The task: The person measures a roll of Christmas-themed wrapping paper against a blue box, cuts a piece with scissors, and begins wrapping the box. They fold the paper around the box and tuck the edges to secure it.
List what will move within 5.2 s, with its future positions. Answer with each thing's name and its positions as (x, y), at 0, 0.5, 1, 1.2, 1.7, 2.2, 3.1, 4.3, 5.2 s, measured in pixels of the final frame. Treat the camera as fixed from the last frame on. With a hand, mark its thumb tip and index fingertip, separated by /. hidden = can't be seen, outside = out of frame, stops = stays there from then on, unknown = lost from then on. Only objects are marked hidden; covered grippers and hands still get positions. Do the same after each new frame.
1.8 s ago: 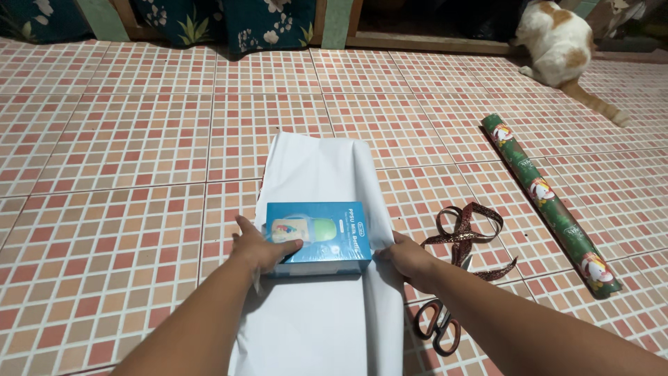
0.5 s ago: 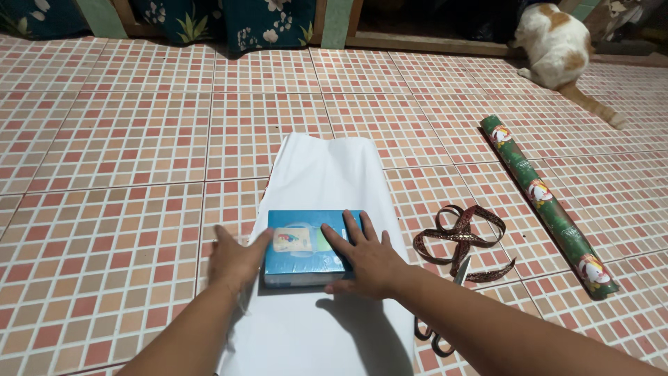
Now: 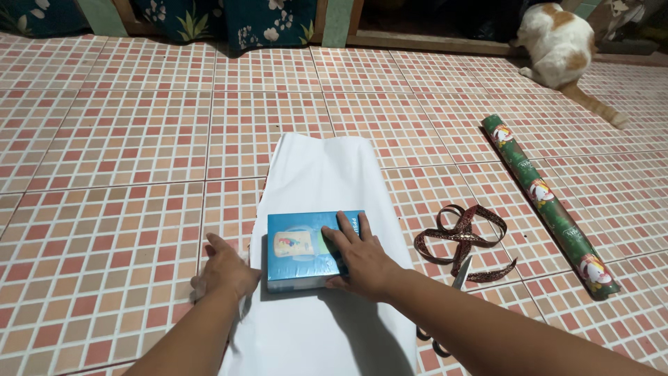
blue milk bottle box: (315, 250) (332, 238) (329, 242) (323, 244) (323, 243) (323, 243) (321, 232) (314, 210) (314, 209)
Christmas wrapping paper sheet with white back: (318, 295) (320, 283) (315, 286) (315, 289) (322, 291) (323, 288) (330, 279) (324, 262) (329, 261)
left hand: (260, 274)/(205, 236) (246, 281)/(189, 241) (237, 287)/(186, 248) (237, 292)/(185, 256) (233, 291)/(185, 255) (231, 294)/(186, 264) (286, 228)/(257, 174) (316, 242)/(306, 182) (339, 256)/(313, 178)
right hand: (329, 289)/(326, 229) (343, 274)/(345, 222) (341, 281)/(340, 226) (348, 246)/(360, 211) (385, 234)/(383, 256) (397, 239)/(400, 198) outside/(319, 323) (349, 275)/(331, 263) (377, 350)/(351, 318)

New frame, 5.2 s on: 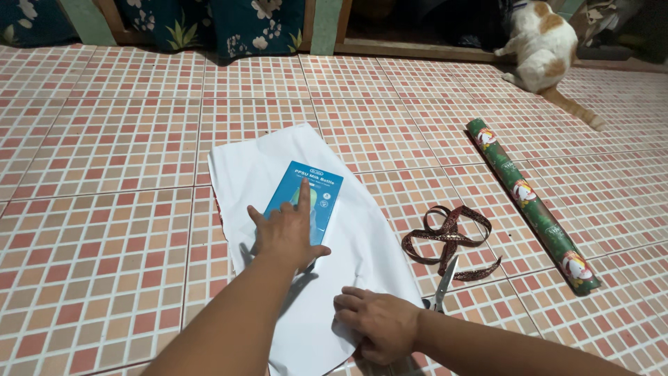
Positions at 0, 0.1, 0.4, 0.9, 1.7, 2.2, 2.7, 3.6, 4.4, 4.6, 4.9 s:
blue milk bottle box: (304, 211) (305, 211) (315, 216) (319, 232) (326, 214) (319, 211) (316, 223) (324, 230) (330, 233) stops
Christmas wrapping paper sheet with white back: (318, 261) (323, 261) (320, 262) (299, 253) (310, 230) (317, 225) (317, 233) (326, 239) stops
left hand: (328, 256)/(301, 180) (330, 256)/(296, 177) (313, 268)/(285, 181) (279, 269)/(306, 190) (297, 256)/(296, 192) (285, 248)/(286, 196) (280, 245)/(287, 192) (289, 252)/(298, 195) (291, 263)/(283, 201) stops
right hand: (367, 348)/(341, 318) (367, 346)/(344, 321) (367, 344)/(341, 323) (349, 314)/(333, 305) (326, 234)/(329, 235) (356, 226)/(348, 220) (353, 239)/(360, 236) (364, 250)/(374, 239) (369, 243)/(373, 216) (391, 235)/(401, 198) (415, 245)/(412, 246)

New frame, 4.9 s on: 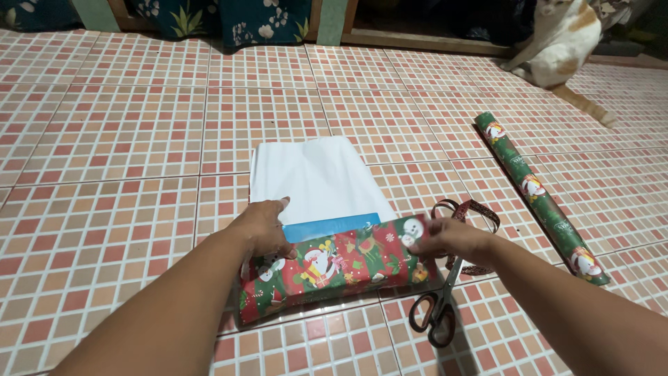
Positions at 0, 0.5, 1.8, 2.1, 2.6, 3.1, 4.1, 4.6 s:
blue milk bottle box: (331, 229) (333, 227) (317, 233) (321, 234) (305, 236) stops
Christmas wrapping paper sheet with white back: (329, 239) (328, 237) (323, 244) (326, 245) (324, 247) (326, 245) (319, 249) (320, 249)
piece of clear tape: hidden hidden hidden hidden (310, 238) (333, 230) (309, 239) (307, 239)
left hand: (291, 260)/(283, 197) (292, 259)/(287, 199) (317, 265)/(315, 180) (314, 273)/(302, 175) (314, 272)/(300, 175) (316, 271)/(302, 177) (289, 254)/(253, 182) (289, 254)/(259, 184)
right hand: (417, 244)/(414, 244) (388, 201)/(395, 171) (324, 276)/(331, 219) (334, 261)/(338, 209) (318, 235)/(315, 234) (345, 226)/(345, 227) (313, 235)/(323, 241) (310, 232)/(319, 239)

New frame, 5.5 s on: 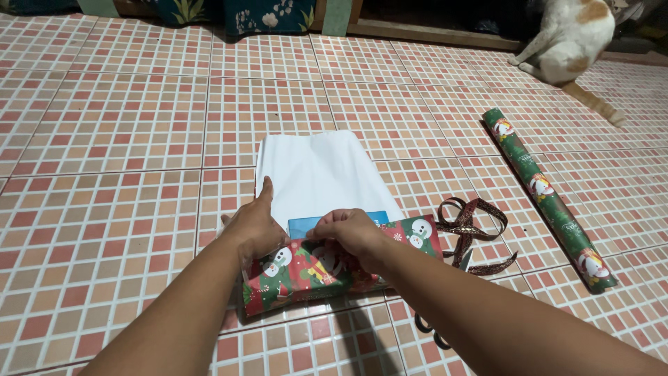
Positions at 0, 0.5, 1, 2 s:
left hand: (284, 244)/(259, 178) (286, 243)/(261, 178) (287, 244)/(258, 178) (300, 242)/(250, 181)
right hand: (313, 233)/(318, 235) (311, 236)/(317, 237) (310, 238)/(318, 239) (314, 240)/(337, 229)

